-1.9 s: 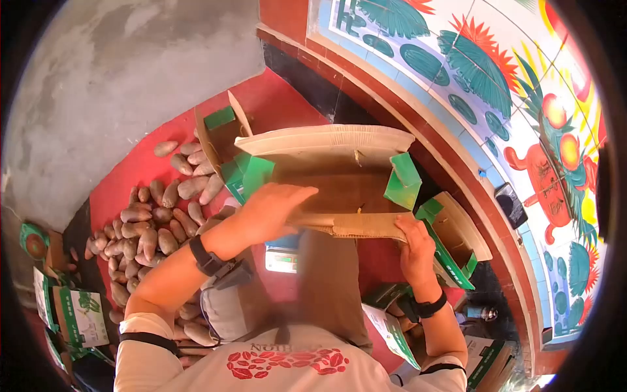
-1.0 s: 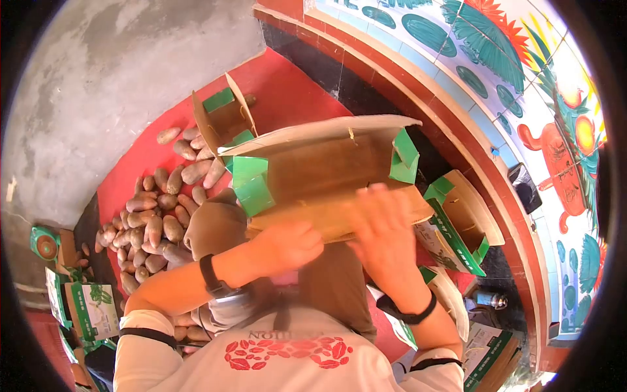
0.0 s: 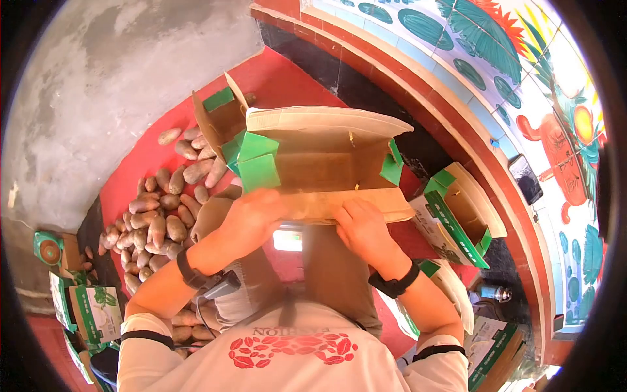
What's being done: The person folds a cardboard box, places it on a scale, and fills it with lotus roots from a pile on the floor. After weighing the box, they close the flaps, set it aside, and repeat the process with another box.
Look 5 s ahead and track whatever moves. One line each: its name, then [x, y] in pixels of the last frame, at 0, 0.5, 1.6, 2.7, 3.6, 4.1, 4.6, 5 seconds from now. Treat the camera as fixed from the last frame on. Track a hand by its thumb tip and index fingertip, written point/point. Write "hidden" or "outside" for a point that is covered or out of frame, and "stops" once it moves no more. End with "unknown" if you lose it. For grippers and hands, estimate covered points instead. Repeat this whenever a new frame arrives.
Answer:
green and white cardboard box: [323, 169] [315, 168] [318, 167] [576, 254] [471, 370] [448, 374] stops
left hand: [280, 224]/[283, 216] [289, 232]/[295, 226] [281, 228]/[289, 225] [262, 198]/[266, 172] [271, 205]/[281, 179] [274, 207]/[287, 182] [269, 207]/[283, 183] [268, 206]/[281, 183]
right hand: [342, 226]/[336, 214] [320, 234]/[326, 229] [334, 219]/[330, 192] [561, 201]/[570, 186] [492, 373]/[491, 374] [459, 378]/[458, 379] [461, 365]/[466, 364] [469, 354]/[475, 350]

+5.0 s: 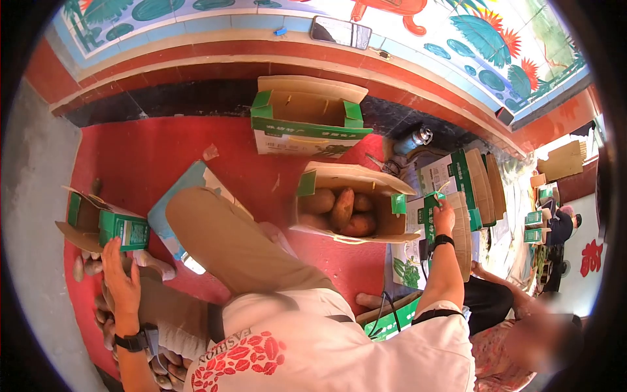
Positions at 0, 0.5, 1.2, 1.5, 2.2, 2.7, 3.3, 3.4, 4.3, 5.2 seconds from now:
green and white cardboard box: [309, 118] [309, 118] [309, 118] [309, 118] [309, 118] [309, 118] [309, 118] [309, 118] [283, 119] [306, 125]
cardboard box filled with roots: [353, 206] [353, 206] [353, 206] [346, 205] [343, 204] [343, 198] [341, 195] [338, 195] [312, 204] [312, 204]
right hand: [438, 208]/[440, 200] [437, 198]/[437, 192] [289, 193]/[286, 175] [334, 165]/[333, 145] [350, 166]/[353, 163] [374, 171]/[377, 164] [356, 200]/[360, 202] [355, 197]/[359, 200] [286, 136]/[287, 130] [312, 154]/[307, 151]

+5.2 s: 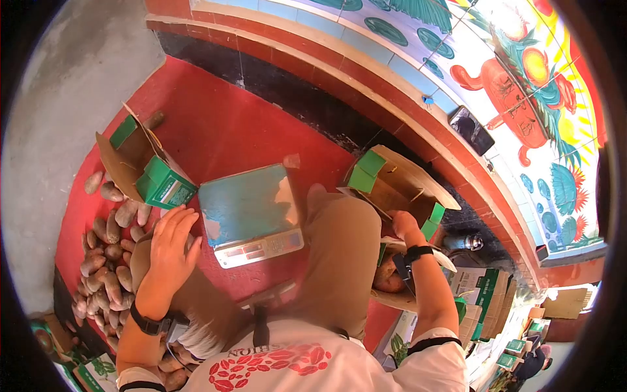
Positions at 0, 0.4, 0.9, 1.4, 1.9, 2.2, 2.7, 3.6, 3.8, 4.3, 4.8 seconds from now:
green and white cardboard box: [397, 191] [396, 185] [364, 159] [273, 159] [242, 175] stops
left hand: [195, 240]/[193, 215] [193, 242]/[191, 218] [188, 248]/[182, 225] [169, 258]/[160, 236] [157, 274]/[148, 255] [165, 268]/[157, 250] [184, 260]/[179, 247] [180, 261]/[173, 243] [179, 258]/[172, 239] [180, 258]/[174, 238] [183, 258]/[178, 238]
right hand: [392, 221]/[387, 216] [402, 206]/[401, 200] [400, 190]/[397, 185] [283, 185]/[277, 184] [238, 213]/[235, 213] [235, 210]/[232, 208] [236, 214]/[235, 212] [233, 222]/[229, 221] stops

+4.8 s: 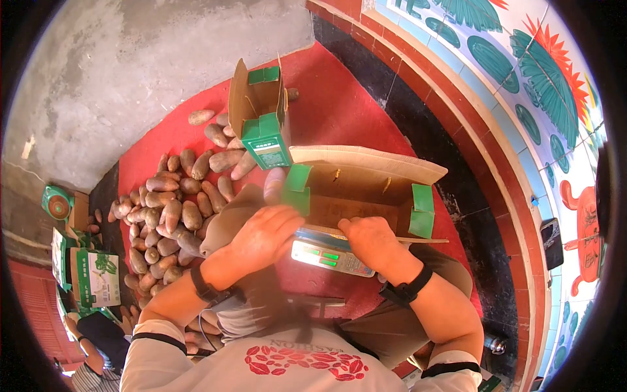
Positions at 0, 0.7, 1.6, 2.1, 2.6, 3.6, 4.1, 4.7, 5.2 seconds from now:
green and white cardboard box: [362, 194] [354, 194] [376, 196] [398, 211] [381, 211] [365, 203] [353, 204] [347, 202] [345, 201]
green and white cardboard box: hidden hidden hidden hidden hidden [525, 371] [534, 175] [433, 47] [380, 101]
left hand: [292, 239]/[301, 221] [296, 240]/[305, 221] [300, 236]/[311, 219] [303, 233]/[319, 217] [308, 233]/[319, 216] [306, 232]/[310, 233] [292, 240]/[295, 241] stops
right hand: [353, 235]/[347, 231] [351, 234]/[349, 231] [342, 233]/[344, 232] [360, 216]/[371, 212] unknown

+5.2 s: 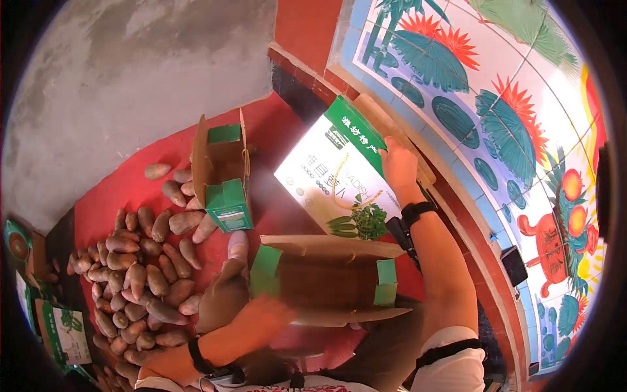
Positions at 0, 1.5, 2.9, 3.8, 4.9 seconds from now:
green and white cardboard box: [325, 279] [328, 279] [347, 278] [356, 279] [340, 282]
cardboard box filled with roots: [429, 371] [429, 371] [424, 373] [422, 388] outside
left hand: [279, 323]/[287, 319] [281, 319]/[288, 313] [288, 306]/[294, 302] [297, 306]/[301, 303] [290, 317]/[294, 315]
right hand: [380, 152]/[386, 146] [426, 269]/[424, 270] [373, 342]/[377, 338] [382, 378]/[385, 373] [444, 265]/[444, 254]

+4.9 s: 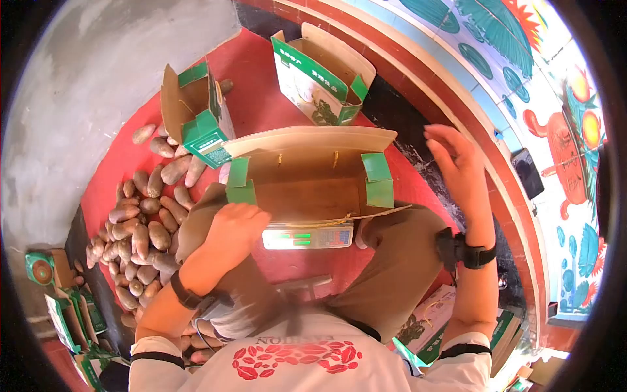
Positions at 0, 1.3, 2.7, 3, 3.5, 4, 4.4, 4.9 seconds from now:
left hand: [259, 228]/[262, 224] [258, 219]/[261, 212] [259, 224]/[265, 215] [258, 223]/[262, 214] [278, 227]/[278, 196] [255, 215]/[241, 200] [238, 207]/[230, 202] [239, 208]/[236, 208]
right hand: [432, 143]/[430, 131] [334, 213]/[331, 207] [330, 218]/[330, 213] [328, 215]/[329, 213] [328, 220]/[325, 214] [328, 210]/[328, 210] [324, 203]/[323, 206] [328, 213]/[328, 214]

